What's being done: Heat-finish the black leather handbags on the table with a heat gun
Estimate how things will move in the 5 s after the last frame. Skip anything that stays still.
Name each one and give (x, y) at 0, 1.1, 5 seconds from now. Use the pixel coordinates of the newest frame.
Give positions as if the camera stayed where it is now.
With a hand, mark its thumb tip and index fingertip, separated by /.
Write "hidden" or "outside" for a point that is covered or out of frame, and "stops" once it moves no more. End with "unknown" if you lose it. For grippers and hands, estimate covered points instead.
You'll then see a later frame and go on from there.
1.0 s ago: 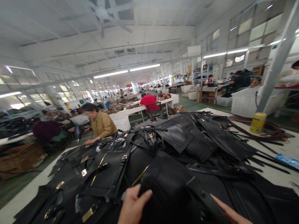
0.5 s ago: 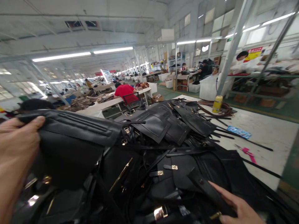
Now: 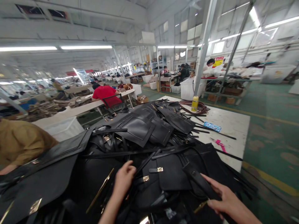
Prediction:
black heat gun nozzle with hose: (203, 185) outside outside
black leather handbag with gold zipper: (187, 169) (162, 195) hidden
left hand: (143, 171)/(139, 163) (135, 217)/(129, 204) unknown
right hand: (211, 202)/(201, 175) outside/(176, 210) outside/(197, 222)

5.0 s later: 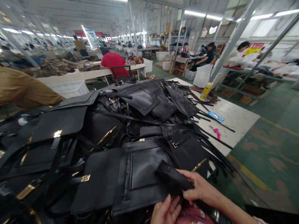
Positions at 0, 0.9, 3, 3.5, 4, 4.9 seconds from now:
black heat gun nozzle with hose: (182, 185) (196, 186) (168, 155) (160, 153) (188, 153) (175, 162)
black leather handbag with gold zipper: hidden (127, 174) hidden hidden (88, 158) (135, 164)
right hand: (188, 199)/(174, 171) (200, 195)/(185, 176) (166, 158)/(161, 145) (161, 159)/(158, 144) (186, 159)/(185, 144) (177, 171)/(167, 158)

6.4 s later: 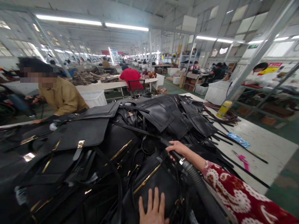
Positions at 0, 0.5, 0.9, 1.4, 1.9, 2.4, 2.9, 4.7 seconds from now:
black heat gun nozzle with hose: (174, 153) (172, 156) (173, 161) (190, 195) (173, 199) (175, 189) (162, 185) outside
black leather handbag with gold zipper: (154, 187) (152, 189) (163, 189) (171, 194) (166, 199) (164, 200) (164, 201) (165, 183)
left hand: (161, 216)/(164, 195) (128, 203)/(125, 195) (140, 192)/(132, 180) (150, 190)/(137, 172) (150, 199)/(140, 179) (149, 196)/(142, 179) (166, 213)/(155, 192) (150, 211)/(142, 194)
right hand: (168, 149)/(167, 147) (167, 157)/(166, 154) (168, 165)/(165, 149) (198, 217)/(183, 179) (181, 223)/(162, 187) (174, 200)/(163, 173) (161, 197)/(154, 168) outside

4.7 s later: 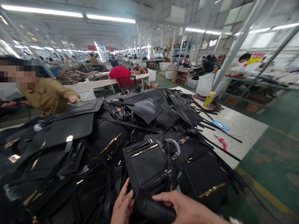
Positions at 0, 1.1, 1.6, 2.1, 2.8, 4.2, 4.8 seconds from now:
black heat gun nozzle with hose: (156, 212) hidden hidden (196, 172) (204, 175) (137, 175) (173, 160)
black leather handbag with gold zipper: (150, 167) (157, 160) (55, 114) (60, 124) stops
black leather handbag with gold zipper: hidden hidden (141, 179) (169, 180) (146, 179) (140, 187) (154, 174)
left hand: (134, 188)/(129, 178) (144, 151)/(146, 149) (24, 68)/(21, 72) (162, 168)/(162, 160) (107, 179)/(102, 183) (117, 181)/(117, 175) (144, 158)/(143, 151)

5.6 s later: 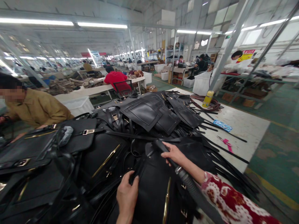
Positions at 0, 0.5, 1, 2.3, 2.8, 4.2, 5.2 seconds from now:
black heat gun nozzle with hose: (169, 156) (187, 186) (187, 187) (172, 184) (185, 190) (203, 196) (196, 202)
black leather handbag with gold zipper: (154, 190) (142, 199) (145, 208) (135, 199) (138, 199) (120, 213) (147, 191)
left hand: (135, 177)/(132, 173) (120, 186)/(116, 183) (122, 206)/(121, 197) (112, 219)/(110, 207) (119, 218)/(115, 211) (120, 207)/(127, 181) (168, 219)/(166, 199)
right hand: (163, 156)/(161, 142) (186, 191)/(174, 170) (185, 192)/(175, 172) (173, 196)/(164, 170) (187, 203)/(176, 175) (213, 220)/(196, 185) (202, 215)/(184, 185)

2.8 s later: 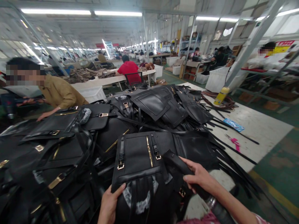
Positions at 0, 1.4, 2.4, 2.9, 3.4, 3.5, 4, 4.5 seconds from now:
black heat gun nozzle with hose: (185, 172) (201, 179) (194, 182) (181, 166) (190, 178) (187, 180) (194, 178) (178, 177)
black leather handbag with gold zipper: (142, 174) (130, 173) (150, 169) (153, 166) (153, 166) (151, 166) (153, 168) (153, 168)
left hand: (126, 185)/(122, 180) (129, 169)/(136, 152) (167, 193)/(166, 178) (168, 190)/(168, 179) (168, 191)/(169, 181) (168, 193)/(168, 183) (138, 162)/(132, 159) (140, 166)/(136, 163)
right hand: (185, 181)/(177, 159) (207, 198)/(196, 170) (198, 192)/(184, 169) (182, 173)/(173, 153) (193, 189)/(178, 168) (190, 188)/(175, 168) (197, 189)/(185, 165) (183, 188)/(171, 168)

